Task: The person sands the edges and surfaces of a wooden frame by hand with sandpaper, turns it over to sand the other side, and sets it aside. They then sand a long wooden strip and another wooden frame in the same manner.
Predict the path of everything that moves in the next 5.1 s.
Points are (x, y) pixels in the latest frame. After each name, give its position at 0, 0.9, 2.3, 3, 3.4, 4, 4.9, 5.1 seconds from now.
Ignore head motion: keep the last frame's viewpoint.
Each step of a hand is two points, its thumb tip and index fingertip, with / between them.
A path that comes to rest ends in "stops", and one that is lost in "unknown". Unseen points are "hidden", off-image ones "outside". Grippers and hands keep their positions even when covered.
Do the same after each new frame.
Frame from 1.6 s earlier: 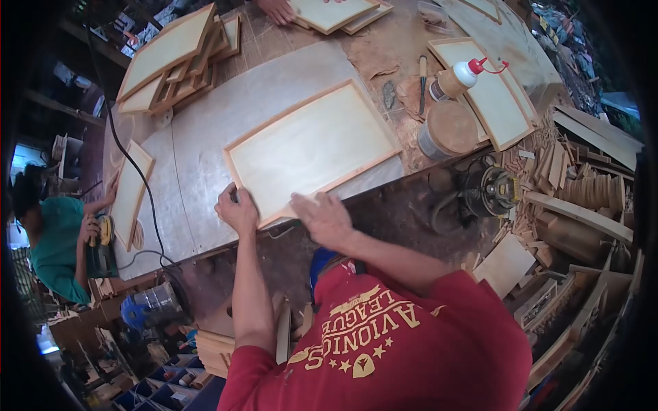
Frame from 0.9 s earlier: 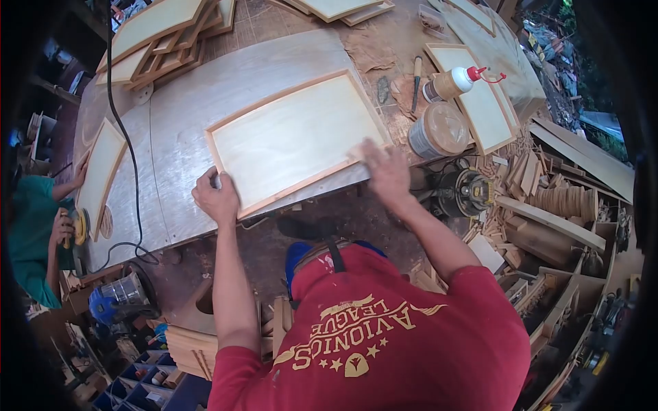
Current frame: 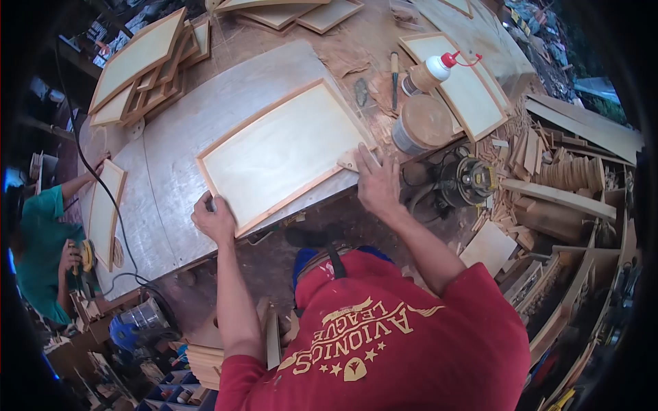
folded piece of sandpaper: (350, 161) (335, 172) (273, 215) (250, 226) (283, 206) (340, 171) (332, 188) (317, 183)
right hand: (365, 177)/(358, 150) (348, 172)/(342, 167) (289, 212)/(281, 209) (264, 223)/(263, 219) (296, 206)/(296, 204) (345, 171)/(345, 165) (344, 190)/(338, 178) (331, 186)/(326, 174)

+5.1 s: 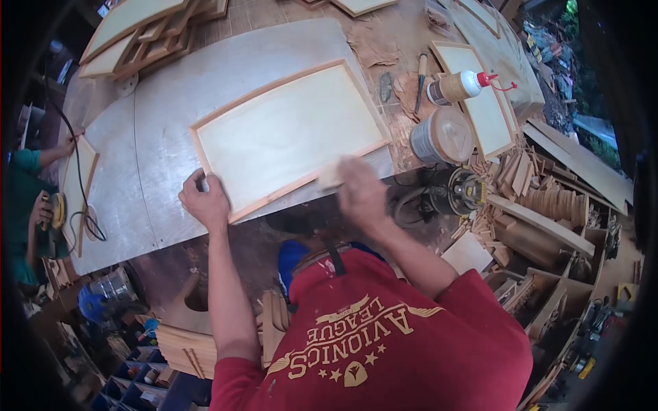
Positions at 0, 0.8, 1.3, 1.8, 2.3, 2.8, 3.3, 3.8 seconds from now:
wooden frame with pale panel: (290, 137) (290, 136) (290, 135) (290, 134) (291, 133) (288, 137) (335, 176) (382, 167)
folded piece of sandpaper: (330, 177) (297, 193) (360, 153) (306, 180) (255, 217) (398, 183) (380, 197) (369, 213)
left hand: (209, 176)/(200, 172) (210, 177)/(200, 172) (210, 176)/(199, 173) (211, 176)/(199, 172) (209, 176)/(198, 171) (205, 190)/(197, 182) (182, 238)/(123, 92) (333, 367)/(169, 159)
right hand: (344, 183)/(342, 169) (319, 194)/(307, 179) (366, 168)/(361, 147) (323, 190)/(317, 171) (276, 221)/(261, 205) (406, 190)/(402, 178) (388, 202)/(381, 191) (378, 220)/(372, 207)

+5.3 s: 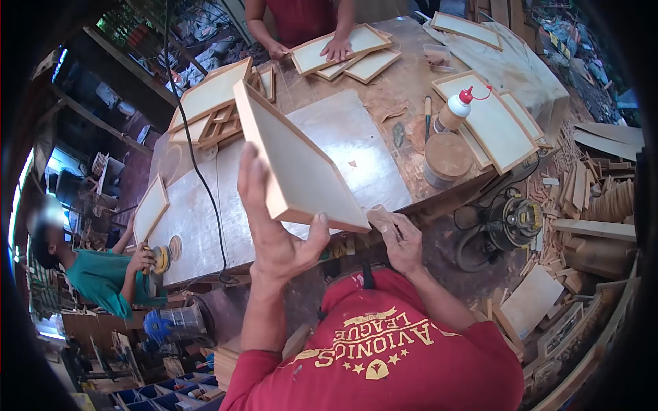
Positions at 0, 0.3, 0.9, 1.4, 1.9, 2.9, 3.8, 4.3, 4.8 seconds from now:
wooden frame with pale panel: (298, 166) (275, 192) (302, 181) (304, 179) (308, 163) (309, 161) (301, 159) (293, 157) (299, 150)
folded piece of sandpaper: (377, 217) (387, 228) (343, 242) (315, 252) (309, 240) (313, 239) (315, 245) (331, 230) (320, 193)
left hand: (323, 211)/(269, 159) (313, 228)/(296, 218) (293, 136)/(286, 137) (294, 209)/(288, 179) (305, 181)/(297, 161) (302, 180)/(294, 162) (301, 184)/(293, 164) (300, 180)/(283, 158) (323, 197)/(312, 182)
right hand: (387, 224)/(384, 213) (391, 237)/(390, 227) (348, 249)/(343, 242) (319, 257)/(312, 249) (306, 242)/(301, 233) (315, 240)/(304, 235) (316, 253)/(308, 242) (323, 234)/(322, 215) (312, 207)/(314, 190)

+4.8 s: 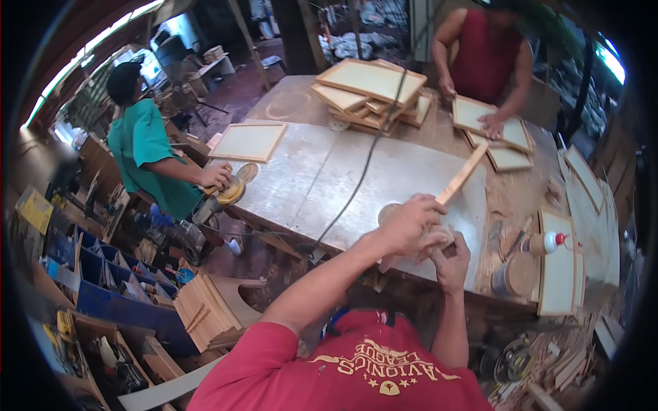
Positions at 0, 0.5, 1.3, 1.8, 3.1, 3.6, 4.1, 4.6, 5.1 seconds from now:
wooden frame with pale panel: (449, 195) (456, 198) (455, 200) (457, 197) (459, 205) (455, 211) (456, 209) (455, 208) (445, 205)
folded piece of sandpaper: (439, 238) (441, 241) (446, 229) (442, 227) (450, 236) (401, 261) stops
left hand: (441, 244)/(439, 226) (438, 238)/(437, 230) (439, 226)/(435, 222) (439, 221)/(434, 215) (438, 219)/(437, 197) (439, 213)/(434, 208) (437, 210)/(427, 213) (434, 208)/(422, 214) (431, 213)/(422, 212)
right hand: (426, 245)/(435, 232) (442, 246)/(442, 236) (443, 242)/(454, 240) (445, 238)/(445, 236) (443, 240)/(444, 224) (397, 266)/(398, 249) (399, 260)/(393, 249) (399, 262)/(393, 250) (393, 261)/(386, 250)

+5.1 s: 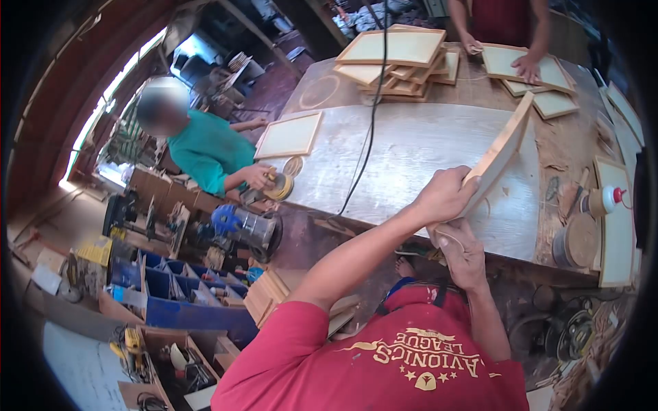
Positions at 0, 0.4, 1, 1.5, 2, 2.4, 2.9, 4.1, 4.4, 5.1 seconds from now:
wooden frame with pale panel: (489, 170) (489, 167) (489, 162) (489, 160) (492, 162) (493, 160) (495, 162) (494, 178) (491, 184) (495, 180)
folded piece of sandpaper: (444, 238) (443, 240) (444, 236) (445, 241) (446, 243) (445, 245) (445, 243) (443, 254) stops
left hand: (475, 181)/(467, 180) (477, 180)/(469, 178) (478, 181)/(470, 180) (476, 178)/(468, 176) (479, 183)/(470, 180) (477, 182)/(469, 178) (481, 190)/(470, 179) stops
right hand: (439, 240)/(431, 229) (442, 243)/(437, 231) (440, 242)/(436, 227) (441, 241)/(437, 231) (441, 246)/(439, 232) (442, 246)/(439, 231) (441, 247)/(437, 232) (442, 255)/(437, 243) (440, 259)/(436, 246) (446, 251)/(441, 238)

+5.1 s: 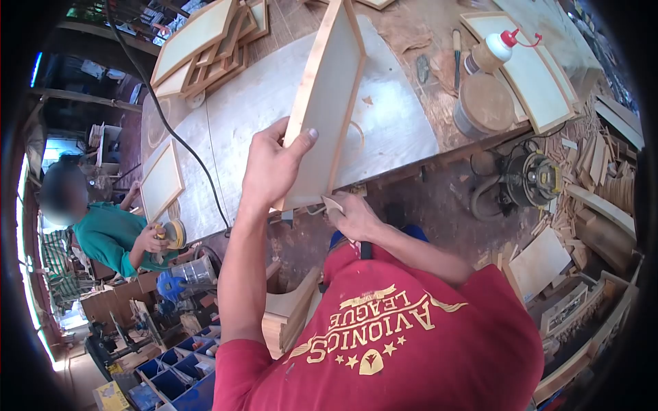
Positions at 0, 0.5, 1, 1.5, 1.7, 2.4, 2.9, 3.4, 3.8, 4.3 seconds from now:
folded piece of sandpaper: (333, 206) (336, 205) (337, 207) (331, 207) (321, 212) (307, 209) (308, 198) (305, 203) stops
left hand: (312, 130)/(307, 123) (313, 133)/(309, 127) (314, 131)/(307, 126) (314, 134)/(308, 129) (315, 133)/(310, 129) (304, 128)/(301, 128) stops
right hand: (332, 204)/(321, 193) (335, 210)/(329, 200) (336, 213)/(325, 195) (333, 214)/(320, 195) (328, 222)/(316, 198) (310, 219)/(290, 204) (310, 202)/(293, 196) (311, 209)/(292, 198) (313, 206)/(294, 195) (319, 208)/(298, 196)

